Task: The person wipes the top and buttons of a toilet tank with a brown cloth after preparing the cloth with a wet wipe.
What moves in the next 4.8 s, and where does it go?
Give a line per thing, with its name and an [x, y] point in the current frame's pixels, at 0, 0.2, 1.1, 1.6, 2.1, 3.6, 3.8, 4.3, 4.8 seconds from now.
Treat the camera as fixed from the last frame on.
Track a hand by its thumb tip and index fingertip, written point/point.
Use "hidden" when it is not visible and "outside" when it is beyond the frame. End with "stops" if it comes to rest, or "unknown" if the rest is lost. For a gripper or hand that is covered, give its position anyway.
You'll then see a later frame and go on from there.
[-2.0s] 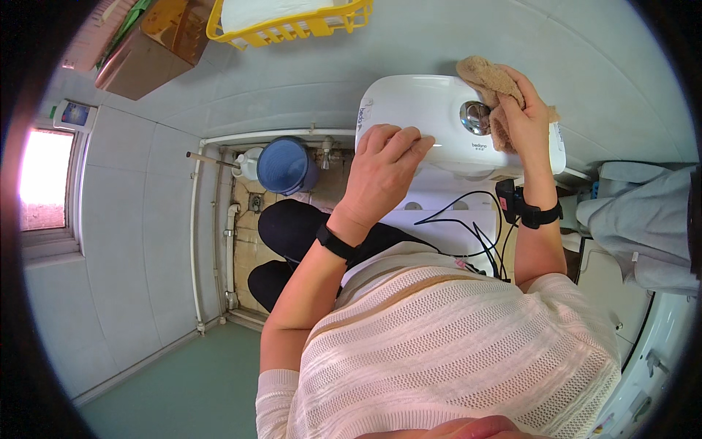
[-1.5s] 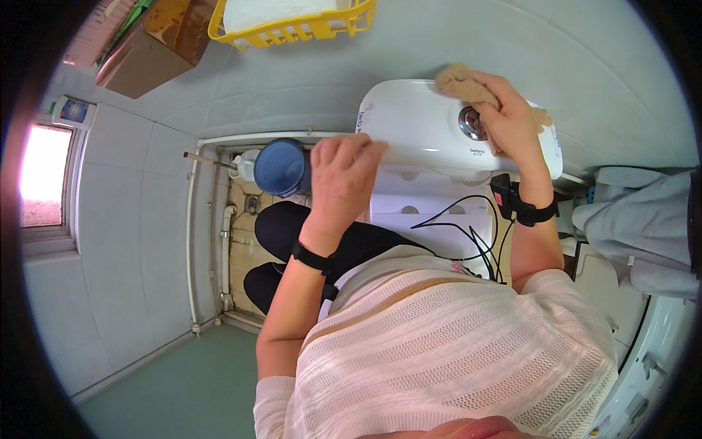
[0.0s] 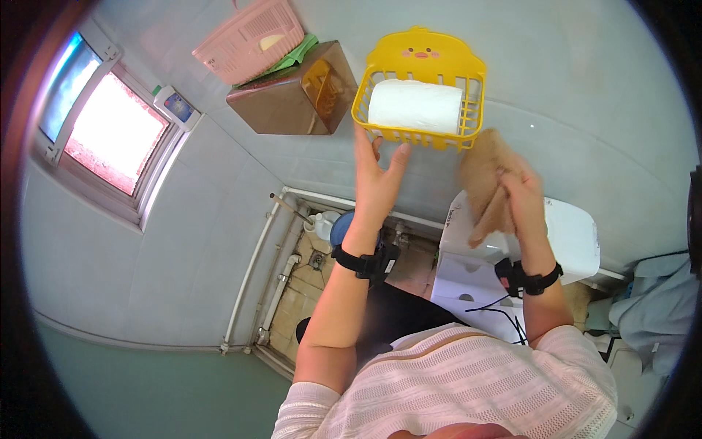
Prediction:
brown cloth: [485, 184] [494, 130] [493, 133] [509, 158] [505, 166] [442, 164] [437, 172] [412, 159] [395, 159]
left hand: [406, 147]/[362, 113] [407, 148]/[362, 114] [407, 147]/[366, 115] [395, 148]/[360, 121] [410, 148]/[363, 110] [425, 158]/[418, 142] [422, 169]/[415, 151] [401, 165]/[396, 150] [377, 158]/[370, 146]
right hand: [500, 167]/[496, 146] [506, 130]/[506, 104] [493, 123]/[492, 97] [498, 143]/[494, 123] [492, 146]/[488, 134] [471, 139]/[471, 130] [469, 138]/[476, 135] [471, 127]/[486, 137] [471, 130]/[486, 137]

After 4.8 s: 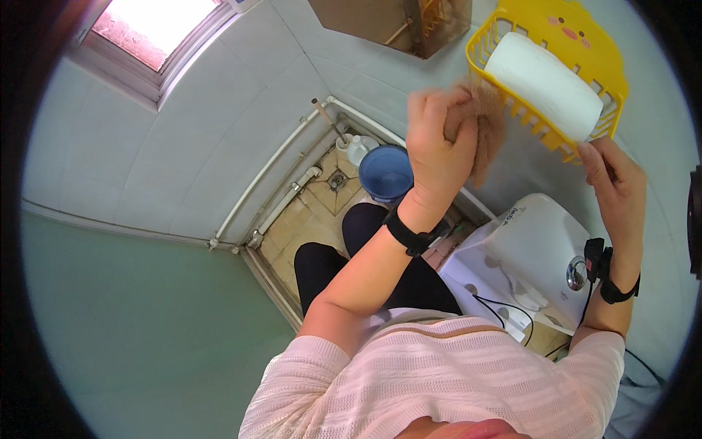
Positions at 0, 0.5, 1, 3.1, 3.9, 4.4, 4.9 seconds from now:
brown cloth: [486, 126] [472, 108] [470, 120] [441, 145] [513, 199] [490, 195] [499, 191]
left hand: [464, 114]/[464, 97] [451, 81]/[445, 61] [455, 79]/[454, 62] [421, 102]/[447, 92] [500, 185]/[488, 137] [466, 170]/[462, 139] [457, 169]/[452, 137]
right hand: [582, 146]/[588, 162] [580, 144]/[589, 162] [579, 147]/[585, 159] [579, 155]/[588, 161] [543, 183]/[538, 171] [525, 197]/[525, 179] [545, 182]/[537, 171]

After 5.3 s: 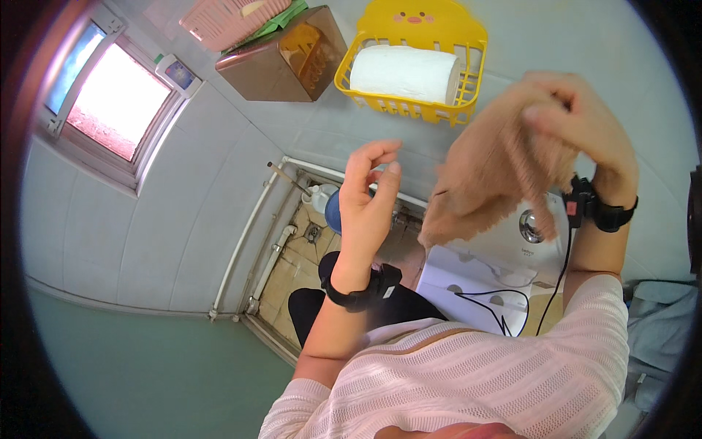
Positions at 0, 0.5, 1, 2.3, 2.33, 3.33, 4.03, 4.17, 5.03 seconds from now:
brown cloth: [502, 165] [494, 123] [491, 107] [489, 122] [486, 120] [483, 119] [481, 129] [482, 123] [475, 138]
left hand: [398, 168]/[396, 143] [458, 117]/[454, 103] [455, 112]/[449, 107] stops
right hand: [527, 118]/[521, 114] [495, 71]/[496, 68] [497, 63]/[501, 64] [487, 69]/[492, 68] [485, 71]/[491, 69] [484, 73]/[488, 74] [483, 85]/[487, 84] [483, 80]/[489, 78] [475, 96]/[483, 98]

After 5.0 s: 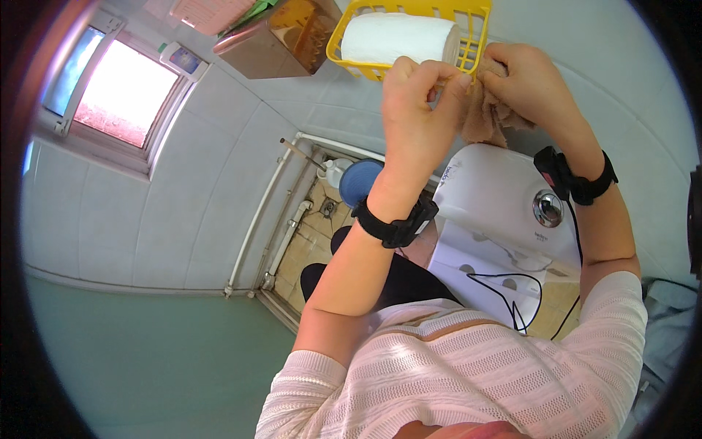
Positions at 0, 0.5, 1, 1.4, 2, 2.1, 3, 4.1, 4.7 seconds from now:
brown cloth: [486, 112] [493, 106] [502, 99] [488, 109] [489, 123] [497, 107] [470, 125] [473, 104] [473, 102]
left hand: [463, 81]/[455, 77] [464, 79]/[456, 74] [433, 87]/[422, 70] [412, 80]/[385, 59] [410, 82]/[383, 61] [412, 85]/[384, 63] [419, 81]/[386, 65] [463, 96]/[444, 83] [458, 102]/[442, 92]
right hand: [484, 67]/[493, 69] [485, 55]/[496, 57] [502, 69]/[512, 68] [482, 68]/[493, 64] [490, 86]/[507, 86] [489, 79]/[504, 78] [475, 90]/[486, 94] [467, 64]/[474, 71] [465, 73]/[478, 77]

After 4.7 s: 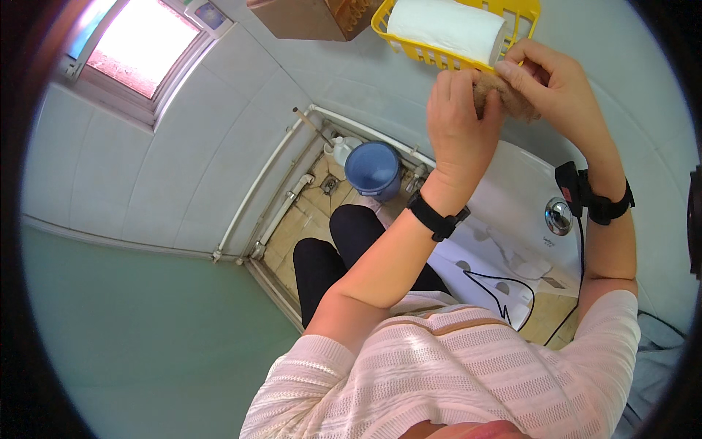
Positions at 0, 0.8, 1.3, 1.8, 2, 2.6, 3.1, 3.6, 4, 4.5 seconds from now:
brown cloth: [505, 97] [504, 95] [488, 87] [483, 107] [478, 110] [505, 87] [459, 106] [468, 101] [470, 79] [441, 92]
left hand: [489, 94]/[477, 81] [486, 93]/[473, 87] [463, 79]/[451, 65] [463, 99]/[455, 97] [451, 97]/[446, 93] [489, 81]/[479, 70] [440, 97]/[432, 87] [447, 88]/[441, 80] [450, 67]/[441, 56] [422, 82]/[413, 75]

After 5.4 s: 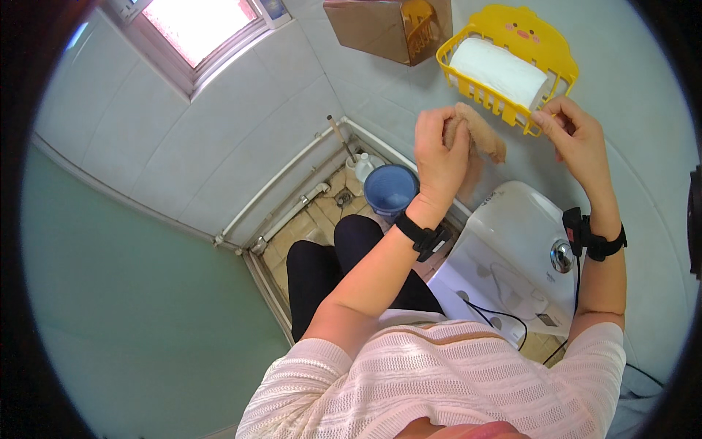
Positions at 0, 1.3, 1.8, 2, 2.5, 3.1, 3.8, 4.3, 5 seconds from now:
brown cloth: [477, 137] [469, 122] [468, 134] [446, 112] [456, 122] [457, 109] [457, 153] [451, 149] [457, 151]
left hand: [462, 126]/[456, 116] [453, 111]/[448, 102] [454, 118]/[450, 112] [422, 80]/[420, 75] [443, 89]/[444, 73] [435, 69]/[452, 63] [434, 125]/[439, 110] [430, 129]/[437, 110] [436, 137]/[451, 117]
right hand: [536, 116]/[546, 124] [537, 115]/[546, 124] [538, 113]/[547, 122] [538, 115]/[547, 125] [540, 115]/[550, 126] [540, 117]/[548, 126] [549, 118]/[550, 120] [548, 234]/[561, 140] [501, 157]/[505, 130]

